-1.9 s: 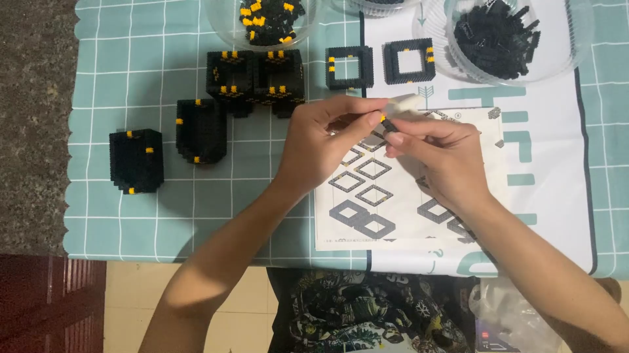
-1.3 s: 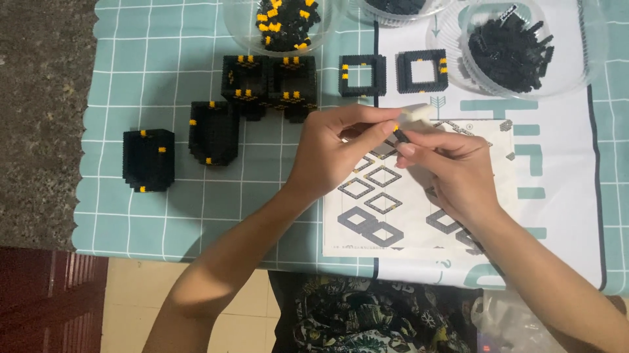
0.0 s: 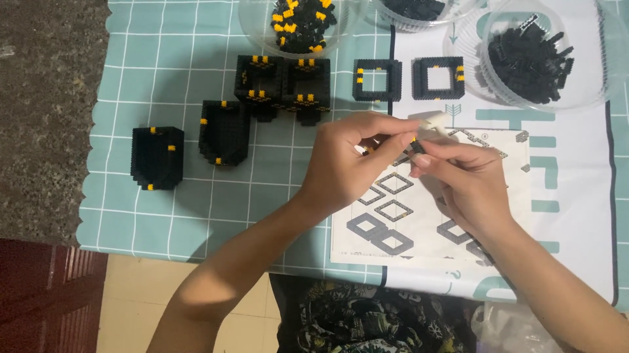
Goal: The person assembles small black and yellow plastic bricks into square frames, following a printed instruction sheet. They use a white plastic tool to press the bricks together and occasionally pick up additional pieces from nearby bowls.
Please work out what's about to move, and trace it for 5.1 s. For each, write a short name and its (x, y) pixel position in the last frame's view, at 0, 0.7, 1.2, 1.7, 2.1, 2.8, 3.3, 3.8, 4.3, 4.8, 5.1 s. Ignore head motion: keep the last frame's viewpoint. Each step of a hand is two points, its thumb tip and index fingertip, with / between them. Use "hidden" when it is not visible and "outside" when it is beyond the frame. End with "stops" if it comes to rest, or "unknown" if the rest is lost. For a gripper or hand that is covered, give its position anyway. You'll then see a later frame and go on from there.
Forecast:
black and yellow partial brick frame: (413, 142) (412, 142) (417, 143) (416, 144) (415, 145) (416, 144) (414, 147) (414, 142) (416, 142) (417, 130) (414, 135)
left hand: (407, 138)/(421, 123) (408, 135)/(419, 122) (415, 138)/(426, 123) (411, 139)/(419, 128) (409, 139)/(419, 129) (409, 137)/(418, 128) (410, 133)/(421, 127) (417, 137)/(420, 126) (420, 135)/(424, 128) (420, 145)/(427, 112) (400, 140)/(405, 122)
right hand: (417, 157)/(419, 143) (418, 159)/(419, 146) (426, 160)/(418, 148) (428, 158)/(419, 149) (426, 160)/(419, 150) (426, 158)/(419, 147) (425, 159)/(419, 148) (421, 159)/(418, 147) (421, 156)/(417, 146) (432, 147)/(425, 137) (439, 167)/(433, 150)

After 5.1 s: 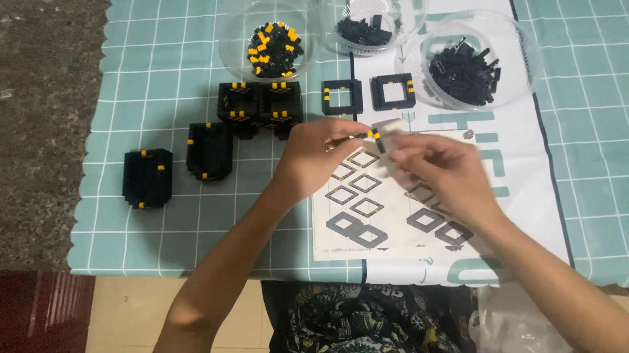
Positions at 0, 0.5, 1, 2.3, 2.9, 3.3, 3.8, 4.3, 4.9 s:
small white plastic hammer: (392, 137) (423, 143) (399, 170) (399, 163) (410, 158) (398, 165) (419, 158) (402, 170) (405, 167)
black and yellow partial brick frame: (374, 135) (370, 165) stops
left hand: (361, 140)/(365, 126) (359, 160)/(362, 156) (358, 161)/(356, 157) (357, 162)/(355, 160) stops
right hand: (395, 158)/(390, 146) (440, 166)/(436, 160) (428, 190)/(418, 172) (436, 184)/(419, 181) (442, 173)/(428, 173) (425, 179)/(414, 172) (440, 171)/(433, 164) (436, 186)/(420, 183) (441, 184)/(422, 184)

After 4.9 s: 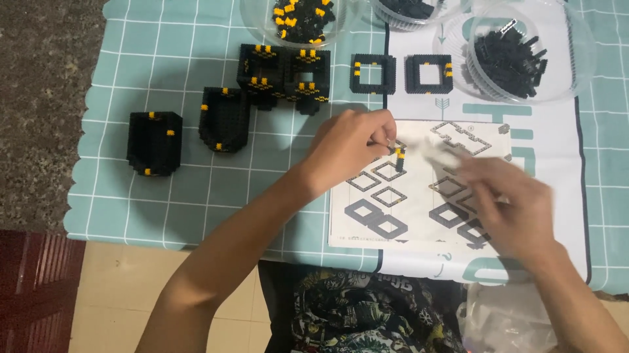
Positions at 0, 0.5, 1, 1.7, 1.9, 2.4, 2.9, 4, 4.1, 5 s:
small white plastic hammer: (442, 157) (467, 145) (465, 165) (470, 178) stops
black and yellow partial brick frame: (399, 154) (393, 147) (387, 162) (391, 165) (389, 168) (392, 153) (379, 137) (350, 146) (349, 149) (365, 180)
left hand: (384, 148)/(388, 145) (378, 140)/(381, 134) (373, 160)/(379, 154) (390, 168)/(399, 163) (391, 168)/(400, 165) (392, 152)/(403, 145) (380, 141)/(387, 132) (350, 141)/(363, 132) (351, 145)/(363, 136) (375, 179)/(380, 166)
right hand: (477, 179)/(458, 177) (487, 164)/(475, 164) (488, 175)/(486, 157) (549, 34)/(543, 30) (530, 26)/(516, 15) (512, 37)/(511, 35) (540, 18)/(539, 18) (395, 189)/(390, 183) (394, 188)/(393, 183) (399, 185)/(397, 177)

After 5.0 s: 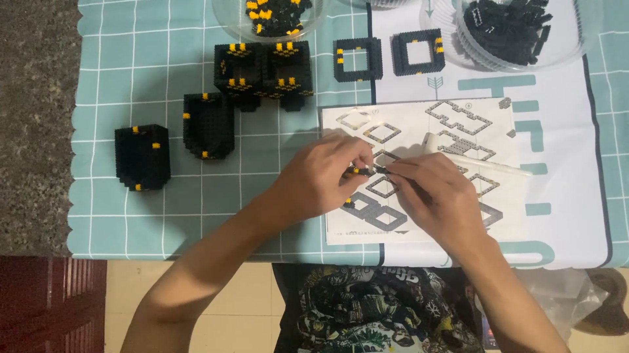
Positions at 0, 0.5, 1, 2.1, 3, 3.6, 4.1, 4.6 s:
black and yellow partial brick frame: (355, 176) (349, 176) (342, 177) (336, 174) (348, 169) (375, 177) (367, 177) (369, 174)
left hand: (367, 172)/(369, 159) (356, 171)/(357, 173) (355, 176)/(355, 174) (264, 36)/(254, 15) (351, 166)/(354, 159) (381, 176)/(388, 160) (378, 174)/(383, 165) (379, 171)/(382, 161)
right hand: (392, 176)/(389, 168) (508, 94)/(497, 104) outside outside (401, 164)/(388, 157) (391, 177)/(386, 175) (398, 179)/(398, 162) (401, 180)/(398, 162)

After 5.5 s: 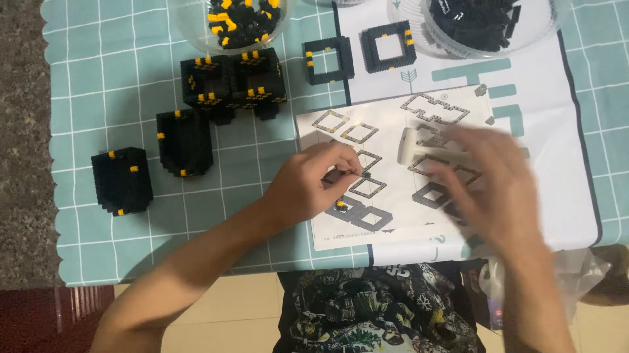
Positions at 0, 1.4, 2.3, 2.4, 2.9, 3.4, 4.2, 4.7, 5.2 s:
small white plastic hammer: (442, 154) (408, 186) (375, 193) (368, 192) (393, 186) (456, 82) (408, 37) (411, 40) (408, 26)
black and yellow partial brick frame: (347, 181) (338, 184) (349, 186) (349, 186) (349, 186) (349, 186) (360, 119) (356, 129) (361, 117)
left hand: (353, 176)/(354, 171) (351, 179)/(346, 176) (343, 221)/(305, 208) (343, 222)/(303, 210) (343, 221)/(293, 204) (366, 210)/(313, 186) (372, 142)/(351, 123) (372, 166)/(345, 131) (360, 127)/(368, 108)
right hand: (434, 167)/(441, 132) (427, 202)/(421, 184) (411, 209)/(393, 194) (403, 206)/(385, 192) (415, 201)/(406, 188) (446, 110)/(441, 104) (410, 60)/(388, 83) (411, 68)/(392, 82) (419, 50)/(401, 55)

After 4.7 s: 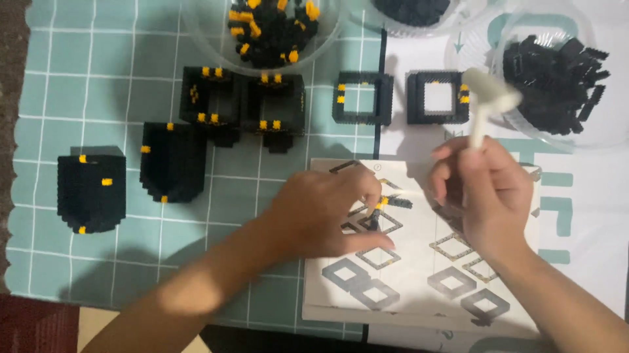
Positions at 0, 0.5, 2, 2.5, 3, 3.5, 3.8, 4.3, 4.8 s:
small white plastic hammer: (480, 124) (483, 109) (451, 202) (439, 214) (435, 208) (440, 218) (453, 218) (431, 223) (430, 228)
black and yellow partial brick frame: (382, 205) (392, 192) (386, 197) (385, 192) (389, 197) (391, 203) stops
left hand: (391, 251)/(368, 203) (387, 201)/(402, 182) (376, 192)/(380, 191) (372, 190)/(376, 185) (375, 195)/(379, 192) (380, 198)/(379, 190) (379, 199)/(377, 195) stops
right hand: (467, 152)/(437, 157) (487, 139)/(459, 133) (475, 225)/(455, 191) (468, 232)/(455, 195) (453, 230)/(442, 191) (462, 241)/(455, 209) (467, 243)/(458, 206) (457, 247)/(445, 210) (456, 246)/(441, 212)

